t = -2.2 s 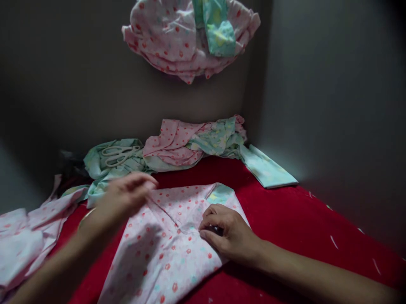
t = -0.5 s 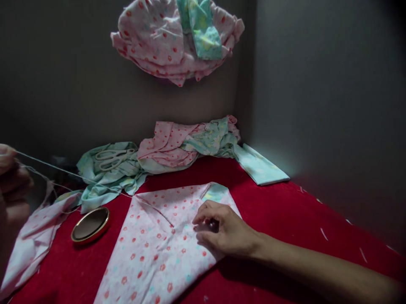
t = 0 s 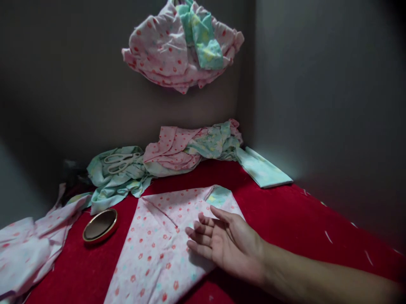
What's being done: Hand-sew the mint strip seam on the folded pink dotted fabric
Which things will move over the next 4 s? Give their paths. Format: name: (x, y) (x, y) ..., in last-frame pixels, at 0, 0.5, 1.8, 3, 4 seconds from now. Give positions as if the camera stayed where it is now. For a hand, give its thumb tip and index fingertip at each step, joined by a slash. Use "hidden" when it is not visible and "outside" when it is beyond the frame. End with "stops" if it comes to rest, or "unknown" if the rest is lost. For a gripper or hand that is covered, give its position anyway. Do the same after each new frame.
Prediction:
folded pink dotted fabric with mint strip: (173, 241) (190, 233) (177, 232) (175, 242) (177, 242)
needle with white thread: hidden hidden (198, 221) (171, 200) (173, 214)
right hand: (208, 210)/(202, 221) (209, 216)/(218, 231) (201, 222)/(209, 230) (203, 218)/(209, 228) (207, 220)/(218, 233)

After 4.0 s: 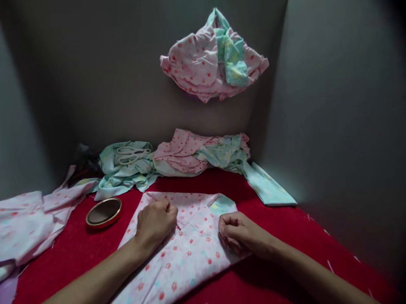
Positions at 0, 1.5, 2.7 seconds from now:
needle with white thread: (176, 213) (154, 193) (184, 222)
left hand: (170, 207)/(170, 218) (147, 185)/(146, 190) (182, 221)/(179, 230)
right hand: (211, 225)/(220, 239) (205, 234)/(215, 228) (206, 235)/(215, 231)

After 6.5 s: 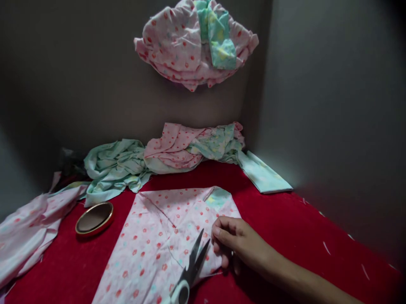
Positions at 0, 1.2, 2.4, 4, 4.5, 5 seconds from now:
white-handled scissors: hidden hidden hidden (157, 217) (162, 210) (110, 151)
round gold-rimmed tin: (95, 220) (95, 220) (95, 220) (68, 193) (63, 197) (63, 197)
needle with white thread: (213, 230) (212, 238) (212, 242) hidden hidden (188, 265)
right hand: (210, 230)/(215, 240) (210, 238)/(215, 250) (209, 242)/(215, 254) unknown

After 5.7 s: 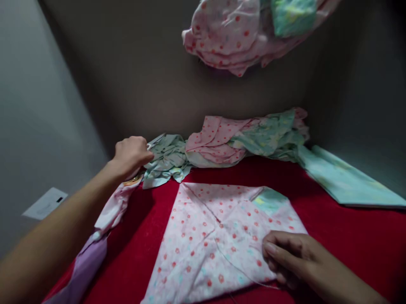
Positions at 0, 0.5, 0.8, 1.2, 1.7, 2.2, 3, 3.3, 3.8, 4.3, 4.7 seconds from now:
white-handled scissors: (147, 147) (123, 220) (117, 225) stops
needle with white thread: (247, 274) (248, 276) (256, 238) (252, 227) (241, 235) (240, 262) (248, 244) (242, 225) (238, 226) (232, 231) (233, 233)
left hand: (149, 157)/(143, 156) (144, 212)/(139, 211) (252, 244)/(254, 258) (262, 229)/(261, 253) (251, 223)/(240, 232) (245, 243)/(239, 245) (244, 248)/(244, 249) (238, 224)/(230, 225) (244, 229)/(235, 244) (230, 225)/(224, 237) (228, 228)/(223, 236)
right hand: (256, 243)/(273, 269) (257, 240)/(270, 262) (268, 234)/(264, 246) (251, 226)/(249, 244) (243, 236)/(238, 242) (293, 278)/(263, 257) (257, 235)/(255, 250) (254, 232)/(260, 243) (239, 224)/(235, 234) (238, 239)/(256, 245) (245, 240)/(270, 254)

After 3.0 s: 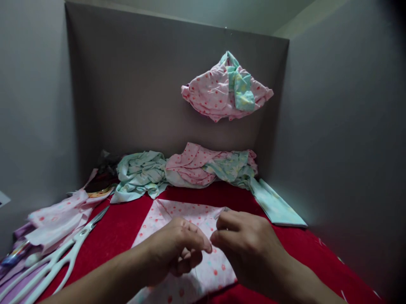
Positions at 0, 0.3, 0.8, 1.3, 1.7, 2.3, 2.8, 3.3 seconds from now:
needle with white thread: (211, 247) (208, 231) (205, 233) (200, 238) (201, 239) (194, 229) (185, 202) (138, 170)
left hand: (207, 248)/(207, 251) (205, 229)/(199, 233) (209, 234)/(201, 248) (199, 233)/(193, 243) (197, 236)/(192, 243) (191, 223)/(186, 228) (179, 204)/(176, 209) (129, 173)/(126, 176)
right hand: (217, 240)/(215, 253) (215, 234)/(219, 245) (206, 232)/(201, 241) (203, 247)/(216, 249) (208, 244)/(224, 253) (211, 242)/(226, 253) (236, 197)/(248, 205) (274, 188)/(276, 187)

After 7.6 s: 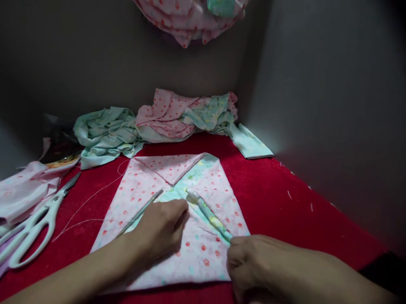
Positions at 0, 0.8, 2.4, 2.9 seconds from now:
folded pink dotted fabric with mint strip: (174, 215) (176, 220) (197, 196) (201, 201)
needle with white thread: (95, 198) (95, 198) hidden (90, 178)
left hand: (185, 216)/(181, 226) (110, 209)/(97, 224) unknown
right hand: (265, 281)/(261, 271) (189, 154)/(190, 153) (209, 233)/(210, 246) unknown

